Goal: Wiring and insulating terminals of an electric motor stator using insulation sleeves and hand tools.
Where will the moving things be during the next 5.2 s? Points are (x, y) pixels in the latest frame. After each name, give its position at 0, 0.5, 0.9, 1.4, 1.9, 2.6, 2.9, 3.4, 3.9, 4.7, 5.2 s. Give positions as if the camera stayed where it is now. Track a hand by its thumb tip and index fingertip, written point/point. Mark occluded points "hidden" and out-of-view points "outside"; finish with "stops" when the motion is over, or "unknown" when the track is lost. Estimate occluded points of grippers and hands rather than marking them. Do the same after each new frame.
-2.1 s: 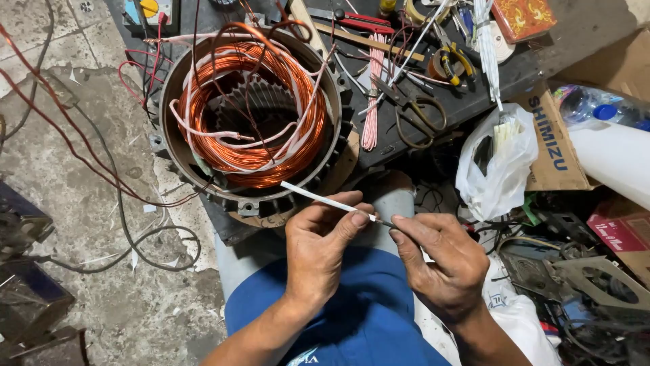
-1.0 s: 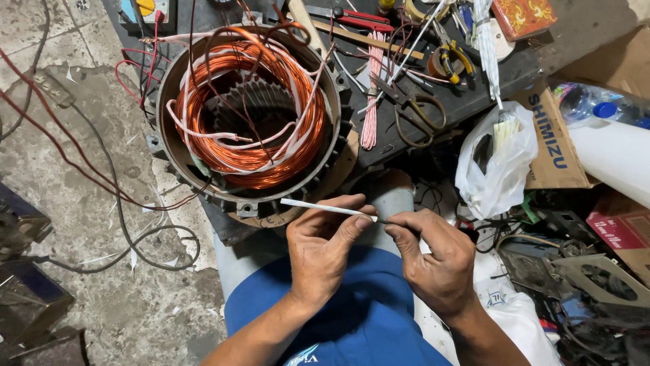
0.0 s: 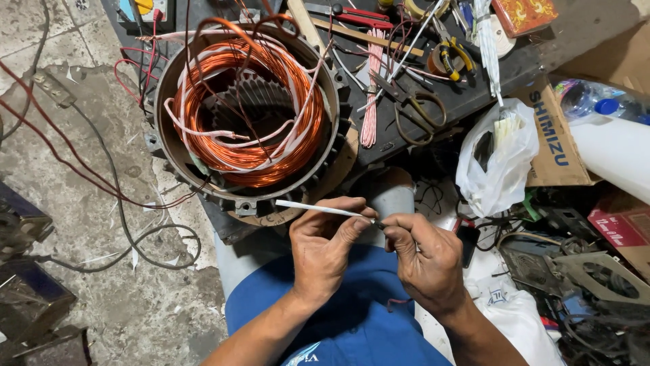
white insulation sleeve piece: (324, 209) (321, 212) (327, 206) (337, 195) (353, 193) (327, 191) (326, 187) (330, 187) (327, 186) (325, 194) (317, 195)
dark red lead wire with ring terminal: (380, 226) (379, 225) (378, 223) (383, 283) (384, 268) (366, 272) (375, 222) (375, 223) (371, 219) stops
left hand: (369, 219)/(363, 201) (365, 220)/(357, 208) (368, 217)/(363, 202) (370, 219)/(366, 198) (368, 215)/(368, 201) (352, 211)/(353, 198) (357, 207)/(361, 197) (360, 204)/(370, 201) (356, 200)/(367, 197) (352, 206)/(358, 200) (347, 201)/(355, 200)
right hand: (390, 229)/(384, 224) (385, 232)/(382, 226) (373, 232)/(378, 223) (379, 231)/(380, 225) (392, 226)/(390, 222) (376, 232)/(375, 226) (377, 226)/(379, 223) (377, 226)/(378, 224) (375, 221)/(376, 220) (369, 221)/(369, 220) (365, 226)/(372, 215)

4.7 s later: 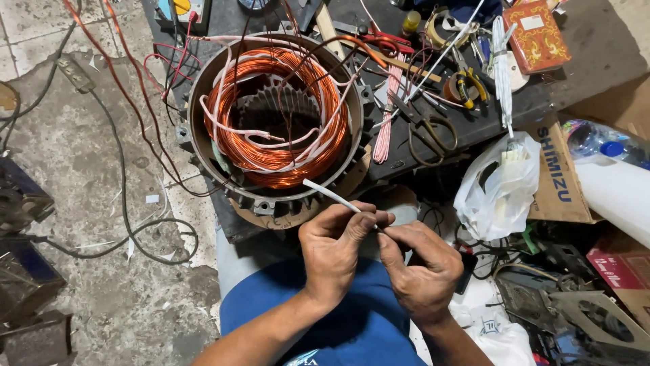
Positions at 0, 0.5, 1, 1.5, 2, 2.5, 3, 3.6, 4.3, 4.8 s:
white insulation sleeve piece: (342, 201) (335, 201) (336, 198) (332, 206) (350, 217) (354, 227) (349, 221) (346, 216) (308, 202) (266, 209)
dark red lead wire with ring terminal: (381, 230) (381, 230) (376, 230) (383, 234) hidden hidden hidden (403, 222) (364, 229) (342, 242)
left hand: (368, 216)/(373, 211) (365, 210)/(371, 211) (365, 212)/(372, 212) (363, 213)/(371, 210) (371, 223)/(369, 210) (369, 233)/(368, 233) (362, 227)/(359, 230) (357, 216)/(342, 224) (325, 200)/(344, 190) (279, 188)/(296, 222)
right hand: (382, 232)/(382, 231) (378, 237)/(385, 226) (377, 233)/(380, 231) (374, 241)/(385, 227) (386, 248)/(385, 239) (379, 244)/(377, 242) (364, 251)/(358, 246) (371, 253)/(367, 243) (363, 236)/(369, 231) (346, 246)/(351, 237)

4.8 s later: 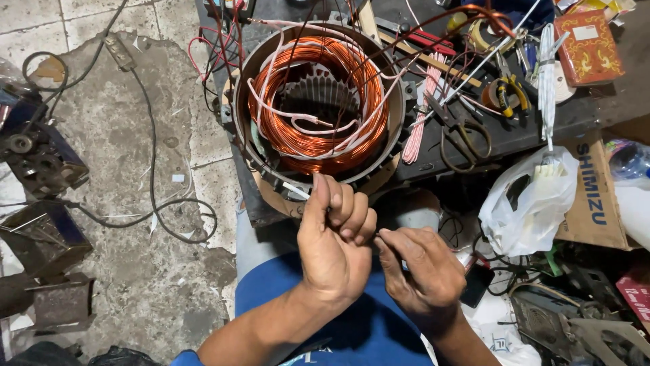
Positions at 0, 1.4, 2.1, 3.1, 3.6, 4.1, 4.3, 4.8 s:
white insulation sleeve piece: (305, 195) (348, 208) (385, 214) (380, 216) (393, 212) (349, 188) stops
dark red lead wire with ring terminal: (374, 236) (393, 234) (405, 229) (404, 262) (404, 279) (396, 223) stops
left hand: (318, 176)/(332, 211) (341, 197)/(385, 199) (396, 217)/(410, 201) (399, 221)/(409, 221) (410, 243)/(416, 211) (375, 197)/(372, 178) (376, 200)/(376, 184) (381, 204)/(379, 187)
right hand: (377, 241)/(384, 232) (401, 236)/(401, 227) (407, 233)/(405, 229) (401, 237)/(398, 237) (409, 235)/(409, 244) (392, 231)/(402, 224) (395, 229)/(403, 224) (396, 226)/(396, 222)

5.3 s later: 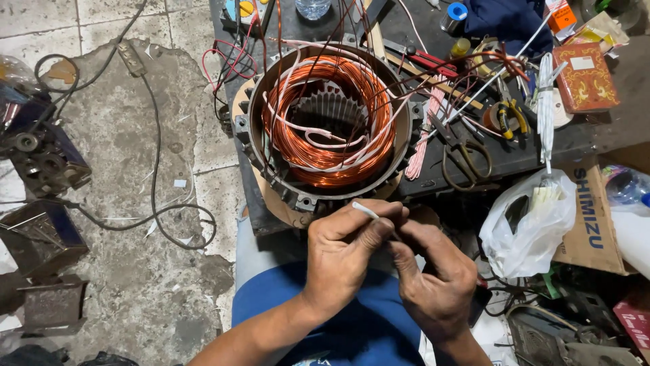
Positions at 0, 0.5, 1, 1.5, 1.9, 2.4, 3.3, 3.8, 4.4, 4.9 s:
white insulation sleeve piece: (373, 216) (375, 231) (374, 233) (383, 231) (380, 240) (385, 241) (384, 231) (392, 242) (412, 236) (411, 234)
dark red lead wire with ring terminal: (397, 238) (390, 273) (383, 270) (386, 278) (388, 285) (393, 287) (401, 285) (401, 264) (412, 243) (420, 227)
left hand: (389, 222)/(398, 210) (382, 234)/(394, 232) (382, 238)/(398, 228) (395, 237)/(401, 228) (388, 246)/(397, 238) (391, 251)/(400, 241) (394, 235)/(398, 230) (393, 239)/(394, 236) (408, 238)/(406, 257) (406, 237)/(413, 252)
right hand: (394, 241)/(397, 227) (398, 246)/(398, 238) (395, 250)/(396, 244) (399, 241)/(397, 235) (395, 250)/(397, 244) (396, 251)/(401, 248) (392, 241)/(391, 243) (415, 246)/(415, 214) (423, 225)/(412, 230) (437, 214)/(424, 218)

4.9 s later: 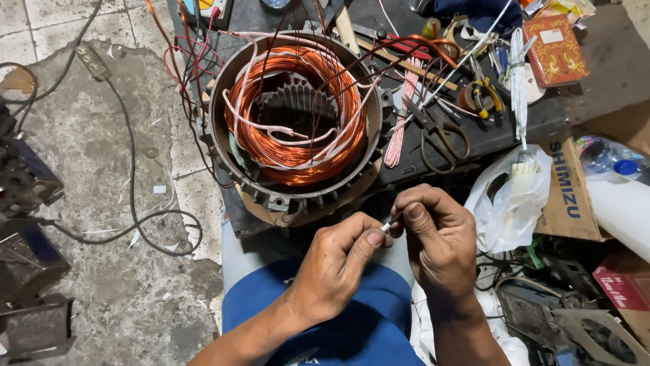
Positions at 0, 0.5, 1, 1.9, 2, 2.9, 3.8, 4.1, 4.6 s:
white insulation sleeve piece: (386, 227) (364, 235) (428, 126) (380, 93) stops
dark red lead wire with ring terminal: (394, 219) (344, 208) (412, 190) (374, 49) stops
motor stator with copper windings: (296, 115) (296, 115) (297, 115) (292, 121) (292, 120) (283, 124) stops
dark red lead wire with ring terminal: hidden hidden hidden hidden hidden (426, 217) (369, 202) stops
left hand: (381, 231)/(390, 244) (365, 216)/(366, 212) (355, 182)/(352, 171) (355, 186)/(348, 173) (354, 185)/(347, 172) (419, 187)/(440, 197) (358, 211)/(369, 218) (367, 215)/(376, 212) (367, 213)/(374, 207)
right hand: (410, 204)/(398, 209) (379, 255)/(363, 243) (429, 151)/(425, 138) (402, 67)/(401, 68) (430, 44)/(428, 39) (454, 259)/(436, 254) (453, 122)/(453, 113) (394, 137)/(394, 124) (438, 96)/(434, 88)

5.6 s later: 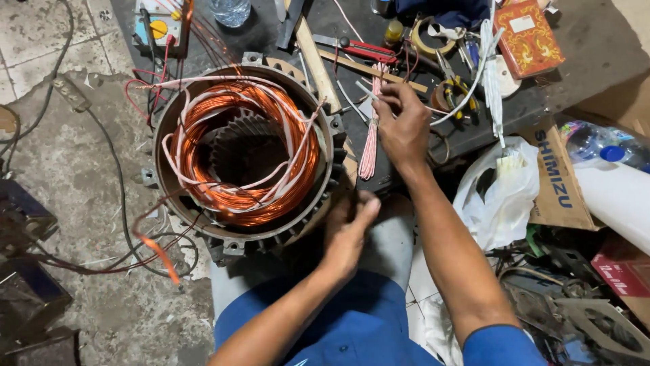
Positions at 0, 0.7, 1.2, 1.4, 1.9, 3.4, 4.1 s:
dark red lead wire with ring terminal: hidden (354, 164) (368, 165) (374, 165) (392, 167) (379, 173) (365, 178)
long white insulation sleeve: (470, 91) (478, 98) (466, 107) (468, 106) (475, 112) (492, 129) (467, 129)
short white insulation sleeve: hidden hidden hidden hidden (357, 141) (407, 155) (402, 168)
left hand: (378, 196)/(372, 191) (359, 147)/(373, 143) (349, 167)/(365, 168) (349, 170)/(365, 171) (392, 175)/(398, 145) (400, 158)/(393, 146) (377, 170)/(371, 166)
right hand: (379, 105)/(382, 89) (394, 120)/(394, 118) (367, 117)/(368, 113) (368, 118)/(367, 113) (405, 143)/(399, 138) (424, 153)/(416, 143) (434, 162)/(436, 154)

